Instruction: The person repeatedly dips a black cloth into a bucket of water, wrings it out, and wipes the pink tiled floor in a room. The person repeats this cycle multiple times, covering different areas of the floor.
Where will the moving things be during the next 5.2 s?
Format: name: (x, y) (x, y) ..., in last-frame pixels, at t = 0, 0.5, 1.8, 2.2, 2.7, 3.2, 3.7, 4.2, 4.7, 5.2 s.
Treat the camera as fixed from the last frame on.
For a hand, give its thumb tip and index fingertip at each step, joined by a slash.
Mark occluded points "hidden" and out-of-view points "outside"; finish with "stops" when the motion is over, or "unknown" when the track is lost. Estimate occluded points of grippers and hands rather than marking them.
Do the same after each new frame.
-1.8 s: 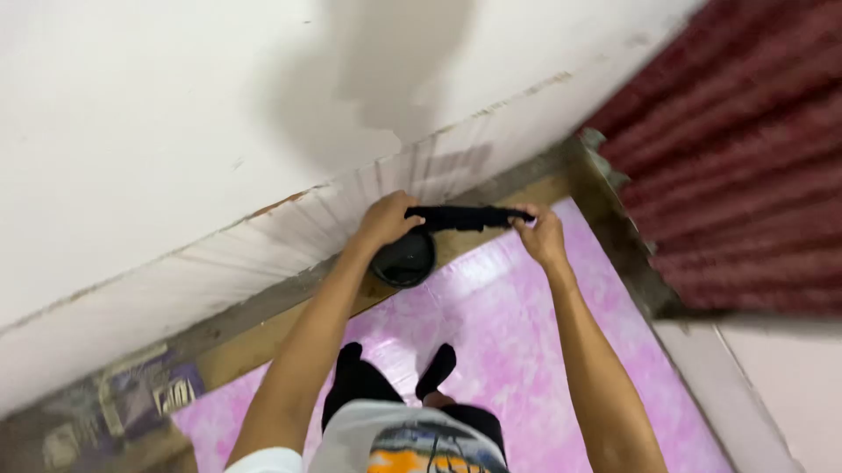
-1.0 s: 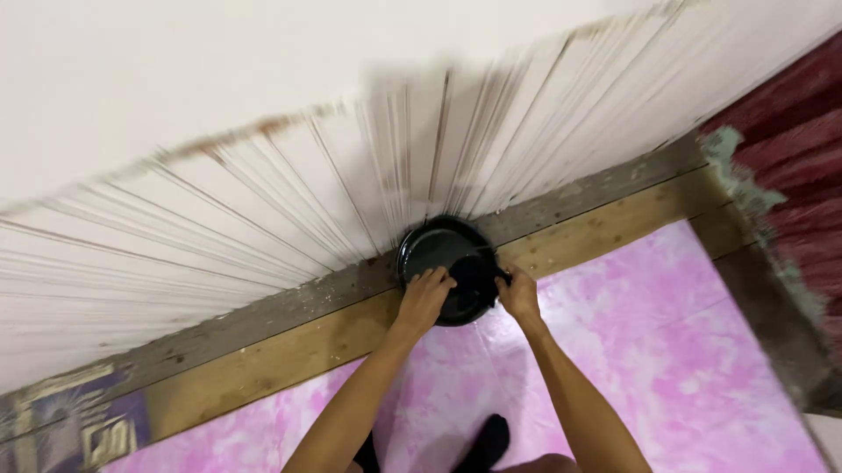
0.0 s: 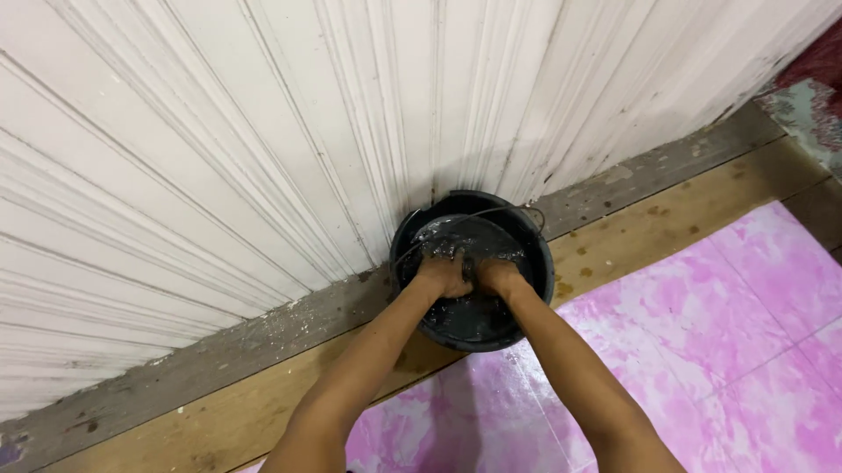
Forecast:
black cloth: (470, 271) (480, 221) (459, 212) (458, 239) (463, 249) (472, 194) (472, 202) (471, 215) (466, 211) (461, 214)
left hand: (473, 283)/(460, 253) (453, 227)/(463, 194) (427, 219)/(429, 200) (435, 221)/(439, 220) (447, 251)/(448, 251) (479, 201)/(471, 171) (459, 199)/(453, 173) (456, 216)/(481, 194) (449, 221)/(450, 207) (455, 227)/(450, 196)
right hand: (486, 275)/(482, 262) (500, 218)/(488, 196) (481, 209)/(476, 195) (467, 254)/(452, 215) (481, 243)/(473, 231) (475, 207)/(472, 201) (446, 238)/(473, 206) (459, 244)/(455, 217) (482, 217)/(477, 185) (483, 210)/(468, 192)

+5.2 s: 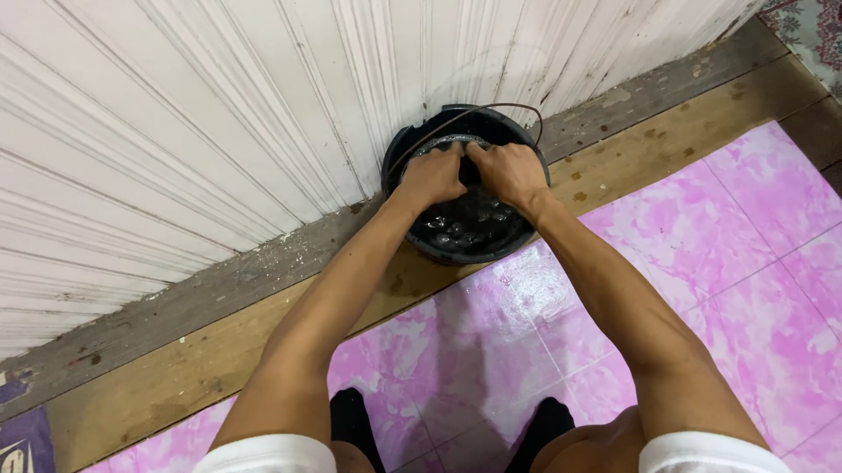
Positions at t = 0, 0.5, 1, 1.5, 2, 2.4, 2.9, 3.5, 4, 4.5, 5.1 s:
black cloth: (468, 171) (479, 174) (466, 157) (476, 163) (496, 197) (475, 178) (466, 162) (482, 173) (487, 192) (470, 161) (471, 165)
left hand: (463, 184)/(457, 155) (463, 168)/(488, 147) (446, 166)/(451, 162) (447, 165)/(469, 140) (485, 208)/(496, 169) (452, 178)/(468, 167) (447, 172)/(449, 173) (467, 162)/(475, 157) (485, 192)/(491, 161) (450, 176)/(451, 169) (438, 166)/(469, 135)
right hand: (489, 165)/(475, 147) (466, 199)/(467, 201) (477, 161)/(476, 140) (477, 177)/(491, 166) (476, 198)/(485, 210) (458, 205)/(476, 169) (479, 160)/(486, 162) (481, 202)/(479, 182) (469, 213)/(483, 220) (472, 175)/(483, 169) (478, 171)/(475, 159)

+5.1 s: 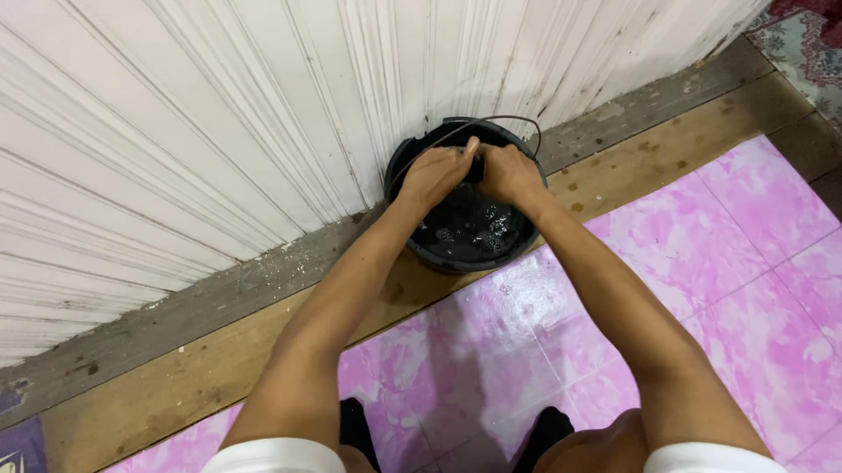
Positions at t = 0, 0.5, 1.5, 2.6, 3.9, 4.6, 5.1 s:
black cloth: (475, 168) (494, 184) (473, 169) (489, 153) hidden hidden hidden
left hand: (442, 168)/(473, 138) (488, 184)/(499, 164) (458, 186)/(459, 178) (468, 175)/(479, 139) unknown
right hand: (482, 174)/(479, 162) (486, 212)/(493, 212) (480, 171)/(490, 172) (497, 173)/(499, 147) unknown

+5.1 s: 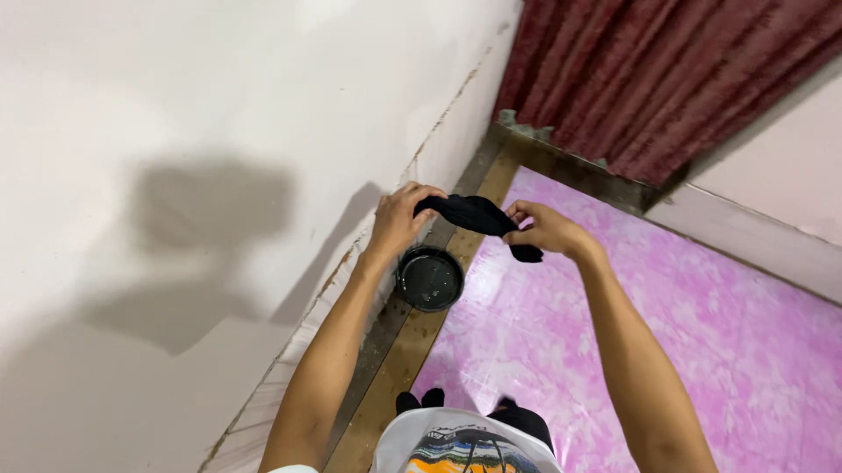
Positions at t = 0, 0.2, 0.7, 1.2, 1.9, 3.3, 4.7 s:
black cloth: (476, 215) (496, 219) (537, 222) (533, 201) (535, 212) (529, 218) (570, 199)
left hand: (433, 213)/(443, 195) (438, 216)/(452, 200) (507, 226)/(522, 207) (516, 173)/(509, 167) (524, 183)/(512, 178) (499, 214)/(493, 200) (511, 158)/(512, 165)
right hand: (503, 240)/(506, 220) (534, 223)/(528, 216) (545, 205)/(549, 199) (561, 193)/(565, 186) (573, 182)/(566, 187) (565, 211)/(577, 203) (646, 193)/(647, 201)

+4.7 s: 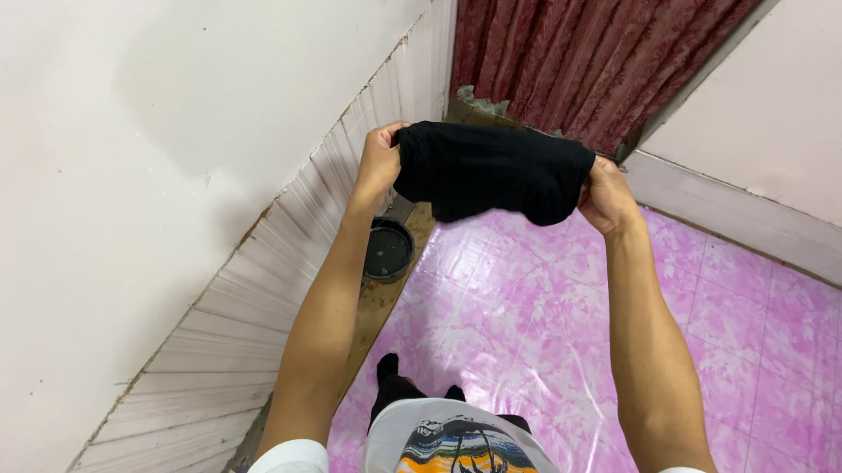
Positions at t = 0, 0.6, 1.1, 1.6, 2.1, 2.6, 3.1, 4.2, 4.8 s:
black cloth: (492, 171) (536, 207) (579, 280) outside outside outside outside (520, 466) (521, 469)
left hand: (422, 134)/(424, 141) (492, 164)/(487, 167) (546, 223)/(551, 218) (636, 411)/(648, 392) outside outside (554, 450)/(557, 452) (506, 459)/(522, 462) (512, 464)/(526, 465)
right hand: (570, 155)/(571, 164) (612, 209)/(611, 203) (635, 318)/(640, 312) outside outside outside outside (509, 466)/outside (511, 466)/outside

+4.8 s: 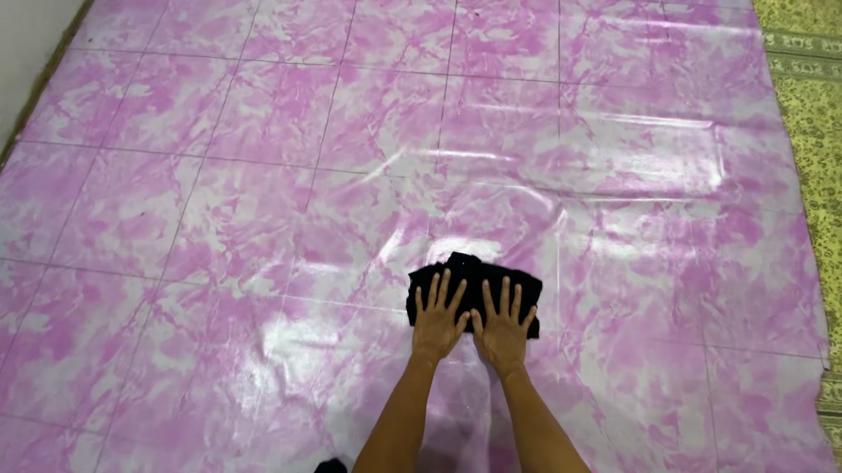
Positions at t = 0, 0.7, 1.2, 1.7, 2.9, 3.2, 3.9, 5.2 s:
black cloth: (474, 292) (471, 211) (473, 257) (457, 320) (445, 211) (443, 214) (429, 303) (427, 189)
left hand: (470, 312)/(465, 281) (468, 224)/(466, 197) (471, 279)/(466, 250) (448, 361)/(443, 329) (443, 226)/(441, 199) (438, 231)/(435, 207) (418, 331)/(420, 295) (424, 204)/(422, 179)
right hand: (472, 311)/(483, 282) (470, 223)/(482, 199) (473, 279)/(483, 252) (461, 349)/(466, 323) (444, 225)/(453, 198) (444, 231)/(451, 203) (432, 325)/(436, 294) (426, 206)/(436, 178)

